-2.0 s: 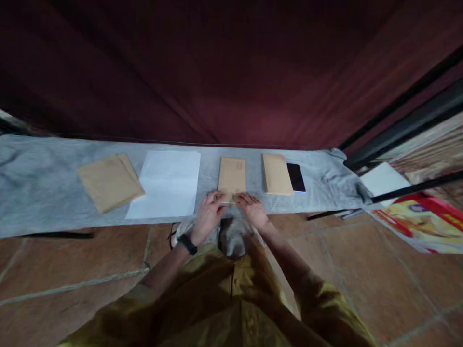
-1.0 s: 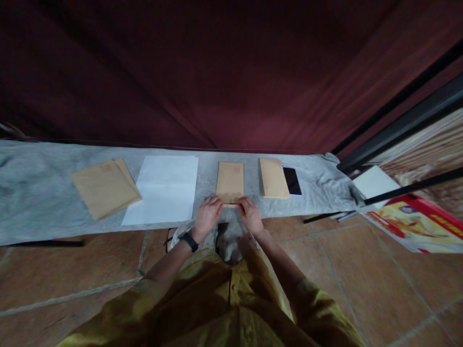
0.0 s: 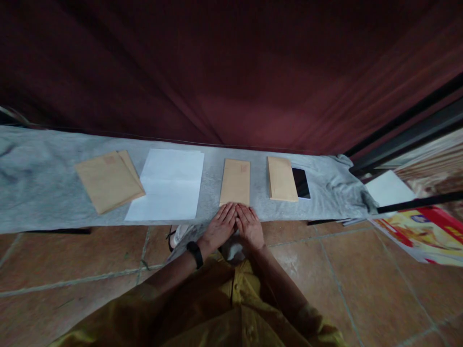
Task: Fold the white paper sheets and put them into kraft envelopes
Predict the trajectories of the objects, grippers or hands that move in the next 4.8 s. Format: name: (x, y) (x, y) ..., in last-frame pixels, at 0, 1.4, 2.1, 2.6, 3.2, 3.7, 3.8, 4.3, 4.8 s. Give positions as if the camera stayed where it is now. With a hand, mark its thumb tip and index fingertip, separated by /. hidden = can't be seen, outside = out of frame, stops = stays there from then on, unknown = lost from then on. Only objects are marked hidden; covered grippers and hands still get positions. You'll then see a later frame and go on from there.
left hand: (234, 225)/(238, 211) (224, 222)/(231, 207) (218, 212)/(221, 199) (235, 200)/(229, 186) (238, 211)/(234, 211) (228, 207)/(223, 207) (225, 205)/(221, 203) (218, 207)/(219, 201) (234, 225)/(237, 214)
right hand: (237, 220)/(235, 207) (237, 224)/(241, 207) (227, 223)/(237, 206) (236, 209)/(236, 205) (243, 208)/(242, 213) unknown

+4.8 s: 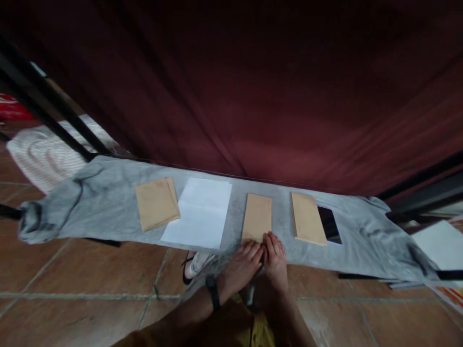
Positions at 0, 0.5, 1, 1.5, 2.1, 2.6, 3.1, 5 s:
left hand: (258, 262)/(262, 249) (252, 265)/(262, 247) (251, 264)/(262, 247) (254, 264)/(261, 248) (259, 272)/(262, 248) (259, 262)/(264, 243) (259, 265)/(264, 242) (242, 234)/(244, 226)
right hand: (266, 249)/(264, 236) (266, 259)/(264, 243) (268, 241)/(265, 229) (268, 213)/(266, 206) (273, 238)/(270, 233) (273, 235)/(269, 231) (263, 258)/(262, 242) (270, 240)/(272, 238)

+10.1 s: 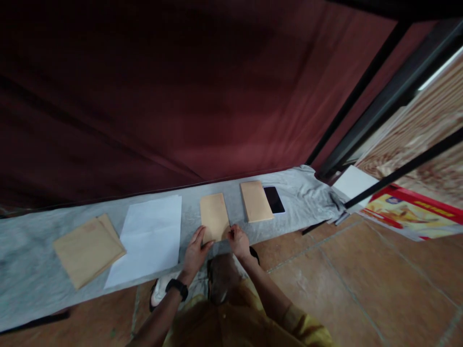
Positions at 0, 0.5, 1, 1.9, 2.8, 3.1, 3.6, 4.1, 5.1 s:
kraft envelope: (215, 217) (215, 218) (215, 216) (216, 217) (215, 215) (215, 214) (221, 213) (229, 208) (232, 256)
left hand: (210, 241)/(206, 228) (209, 242)/(207, 229) (210, 258)/(214, 243) (216, 259)/(220, 242) (210, 260)/(213, 243) (209, 252)/(210, 238) (215, 238)/(214, 237) (222, 235)/(224, 234) (213, 240)/(218, 235)
right hand: (232, 234)/(230, 232) (232, 234)/(231, 229) (229, 248)/(225, 238) (226, 253)/(226, 237) (233, 234)/(231, 231) (230, 233)/(231, 230) (235, 231)/(240, 232) (241, 230)/(242, 232) (240, 236)/(240, 231)

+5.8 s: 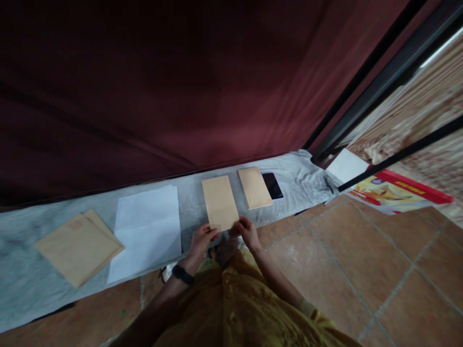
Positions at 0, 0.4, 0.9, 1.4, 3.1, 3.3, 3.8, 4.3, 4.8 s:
kraft envelope: (221, 203) (224, 203) (223, 204) (223, 203) (220, 198) (222, 198) (249, 185) (256, 186) (256, 187)
left hand: (221, 229)/(220, 229) (219, 225)/(216, 218) (220, 231)/(220, 218) (230, 241)/(233, 229) (214, 222)/(213, 220) (221, 223)/(220, 222) (249, 207)/(245, 207) (253, 203)/(250, 200) (252, 202)/(247, 199)
right hand: (236, 222)/(235, 223) (237, 221)/(237, 216) (238, 221)/(237, 216) (240, 221)/(239, 218) (237, 219)/(239, 219) (240, 217)/(242, 219) (266, 201)/(268, 202) (272, 199)/(273, 200) (270, 203)/(270, 201)

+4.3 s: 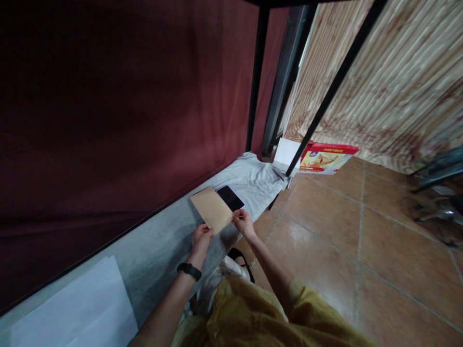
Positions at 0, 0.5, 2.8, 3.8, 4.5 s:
right hand: (233, 215)/(235, 216) (235, 219)/(234, 216) (214, 193)/(212, 194) (238, 217)/(235, 215) (237, 221)/(234, 215)

